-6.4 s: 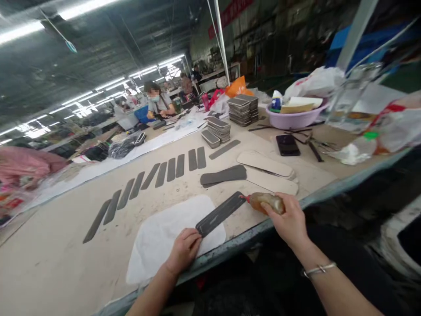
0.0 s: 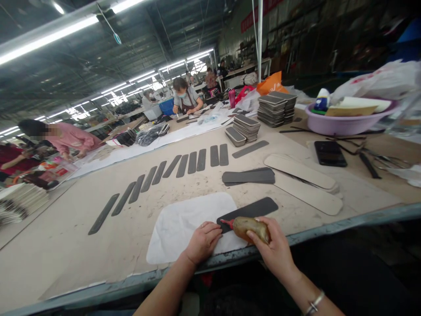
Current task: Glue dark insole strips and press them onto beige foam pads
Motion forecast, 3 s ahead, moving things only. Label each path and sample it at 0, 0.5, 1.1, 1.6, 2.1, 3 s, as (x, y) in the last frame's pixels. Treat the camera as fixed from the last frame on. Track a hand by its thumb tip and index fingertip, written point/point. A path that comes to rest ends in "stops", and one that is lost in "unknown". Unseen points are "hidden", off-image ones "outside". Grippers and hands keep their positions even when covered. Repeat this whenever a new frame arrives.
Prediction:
glue squeeze bottle with red nozzle: (250, 230) (277, 226) (305, 220) (254, 231) (262, 240) (269, 235)
right hand: (253, 232)/(257, 221) (277, 228)/(285, 220) (303, 223)/(315, 216) (256, 233)/(262, 223) (264, 241)/(270, 231) (273, 237)/(278, 227)

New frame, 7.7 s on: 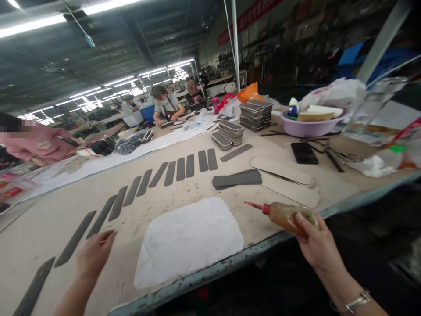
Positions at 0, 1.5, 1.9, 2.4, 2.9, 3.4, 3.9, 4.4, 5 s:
glue squeeze bottle with red nozzle: (291, 218) (293, 223) (267, 229) (247, 232) (269, 215) (284, 209) (249, 232) (267, 232) (276, 223)
dark insole strip: hidden (244, 218) (244, 215) (239, 212) stops
left hand: (113, 232)/(114, 233) (228, 238)/(228, 236) (217, 236)/(221, 233) stops
right hand: (297, 216)/(303, 210) (300, 224)/(304, 214) (270, 230)/(275, 220) (249, 234)/(252, 224) (269, 217)/(275, 210) (283, 209)/(292, 204) (250, 235)/(254, 225) (269, 234)/(272, 224) (277, 226)/(281, 217)

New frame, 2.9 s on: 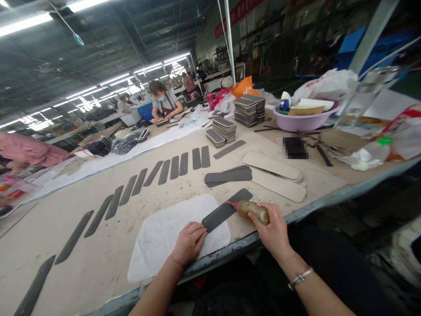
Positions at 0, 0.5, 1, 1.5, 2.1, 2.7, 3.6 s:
glue squeeze bottle with red nozzle: (253, 212) (267, 205) (233, 228) (249, 228) (257, 219) (268, 207) (270, 198)
right hand: (253, 213)/(258, 207) (265, 205)/(274, 200) (233, 231)/(237, 221) (250, 229)/(254, 220) (258, 221)/(263, 213) (268, 209)/(275, 203) (270, 198)/(278, 193)

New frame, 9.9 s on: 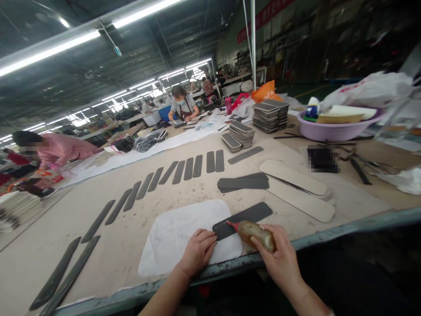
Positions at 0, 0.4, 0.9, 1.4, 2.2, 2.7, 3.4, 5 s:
glue squeeze bottle with red nozzle: (255, 235) (286, 225) (272, 234) (249, 245) (291, 237) (294, 231) (306, 234) hidden
dark insole strip: (242, 219) (244, 221) (244, 220) (243, 220) (249, 221) (250, 221) (250, 222) (78, 273)
left hand: (214, 243)/(220, 239) (214, 243)/(220, 238) (214, 243)/(219, 240) (214, 243)/(219, 239) (214, 242)/(220, 240) (214, 242)/(220, 240) (216, 241)/(220, 239) (84, 294)/(77, 289)
right hand: (256, 237)/(260, 229) (286, 227)/(294, 221) (273, 235)/(281, 227) (249, 247)/(254, 237) (290, 240)/(298, 231) (293, 234)/(301, 227) (305, 235)/(314, 229) unknown

